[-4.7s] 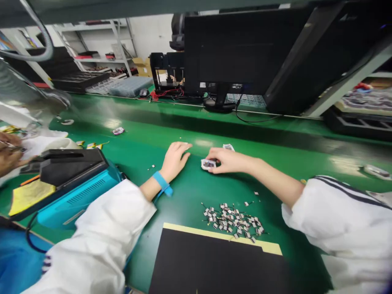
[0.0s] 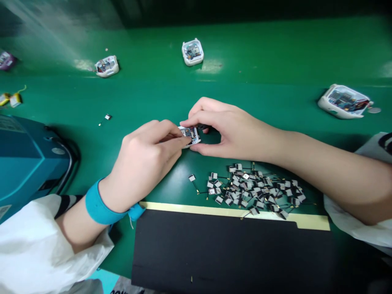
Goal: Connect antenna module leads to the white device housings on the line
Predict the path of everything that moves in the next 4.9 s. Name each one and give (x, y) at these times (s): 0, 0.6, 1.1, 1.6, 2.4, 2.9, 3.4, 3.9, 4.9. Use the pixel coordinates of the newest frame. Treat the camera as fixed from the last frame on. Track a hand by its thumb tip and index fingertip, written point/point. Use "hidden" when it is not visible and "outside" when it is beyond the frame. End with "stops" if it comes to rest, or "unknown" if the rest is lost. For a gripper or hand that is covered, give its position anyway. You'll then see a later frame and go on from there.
black pry tool: (204, 127) (207, 123) (200, 132) (203, 130) (219, 116) (216, 124) (209, 124) (203, 126) (198, 132)
left hand: (185, 143)/(189, 144) (186, 143)/(187, 144) (181, 143)/(181, 148) (182, 143)/(184, 145) (182, 143)/(186, 145) (184, 144)/(190, 145) (185, 143)/(192, 143) (185, 142)/(192, 143) (183, 143)/(186, 146)
right hand: (194, 146)/(182, 134) (202, 132)/(202, 130) (191, 137)/(203, 140) (189, 137)/(211, 141) (202, 128)/(203, 127) (212, 126)/(208, 128) (204, 125)/(202, 129) (196, 128)/(201, 134) (183, 139)/(199, 144)

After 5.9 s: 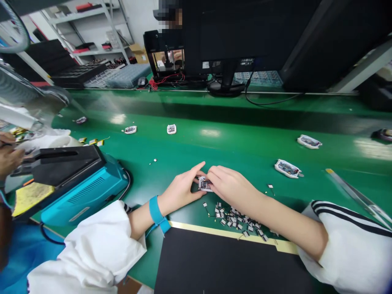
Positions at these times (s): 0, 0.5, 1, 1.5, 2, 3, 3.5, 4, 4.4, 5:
white device housing: (205, 184) (206, 186) (205, 182) (202, 181) (200, 183) (196, 183) (192, 178) (185, 139) (182, 136) (182, 136)
white device housing: (171, 129) (171, 129) (171, 129) (171, 129) (171, 129) (171, 129) (151, 129) (208, 140) (212, 178) (209, 180)
left hand: (204, 192)/(208, 163) (206, 194)/(206, 164) (204, 191)/(203, 164) (204, 190)/(200, 168) (205, 190)/(202, 170) (204, 189)/(202, 168) (202, 184)/(201, 171) (185, 142)/(186, 132) (204, 210)/(214, 212) (193, 185)/(197, 185)
right hand: (210, 183)/(210, 183) (205, 180)/(204, 181) (205, 175)/(204, 177) (205, 179)/(203, 177) (200, 178)/(204, 176) (200, 174)/(202, 175) (155, 132)/(151, 130) (203, 148)/(205, 139) (204, 179)/(201, 171) (209, 188)/(198, 164)

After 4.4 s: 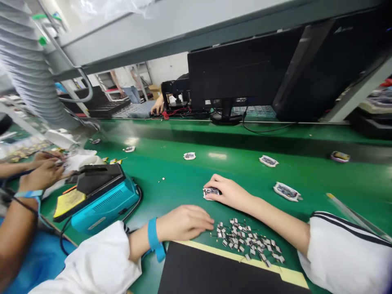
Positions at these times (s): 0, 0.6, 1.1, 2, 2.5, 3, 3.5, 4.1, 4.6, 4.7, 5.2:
white device housing: (211, 193) (209, 193) (217, 196) (220, 193) (221, 194) (221, 194) (221, 195) (222, 196) stops
left hand: (206, 225)/(215, 228) (196, 201)/(200, 201) (213, 201)/(216, 202) (211, 202)/(214, 202) (212, 201)/(217, 201) (213, 202)/(215, 203) (212, 203)/(214, 202) (213, 201)/(213, 201) (215, 203)/(213, 202) stops
right hand: (206, 196)/(204, 189) (211, 204)/(202, 182) (215, 193)/(215, 195) (217, 206)/(214, 194) stops

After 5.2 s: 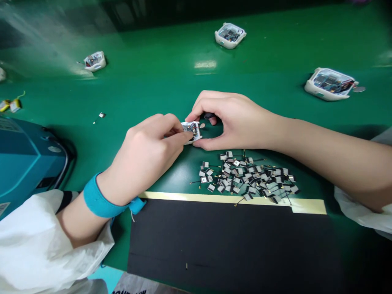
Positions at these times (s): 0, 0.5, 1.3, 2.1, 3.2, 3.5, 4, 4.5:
black pry tool: (208, 115) (208, 115) (208, 115) (209, 115) (217, 117) (206, 141) (198, 141) (207, 129)
left hand: (192, 139)/(189, 140) (190, 139)/(187, 141) (190, 140)/(188, 141) (192, 140)/(185, 141) (182, 140)/(186, 135) (181, 137)/(183, 136) stops
right hand: (197, 143)/(190, 126) (197, 143)/(190, 126) (198, 142)/(191, 126) (197, 140)/(191, 124) (209, 129)/(204, 128) (198, 144)/(197, 141) (197, 140)/(201, 140) (196, 147)/(190, 127)

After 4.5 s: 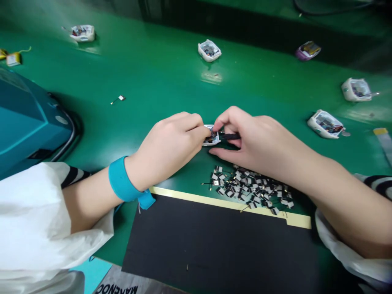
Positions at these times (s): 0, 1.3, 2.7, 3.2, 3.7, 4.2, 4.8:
black pry tool: (228, 136) (234, 134) (233, 127) (231, 132) (229, 136) (231, 133) (285, 95)
left hand: (205, 136)/(201, 141) (210, 138)/(207, 139) (209, 136)/(201, 140) (207, 137)/(197, 143) (209, 137)/(199, 147) (210, 139)/(200, 149) (209, 144)/(213, 132)
right hand: (213, 150)/(212, 131) (213, 146)/(216, 133) (233, 128)/(232, 125) (228, 137)/(224, 135) (229, 137)/(234, 148) (225, 137)/(240, 147) (261, 109)/(263, 109)

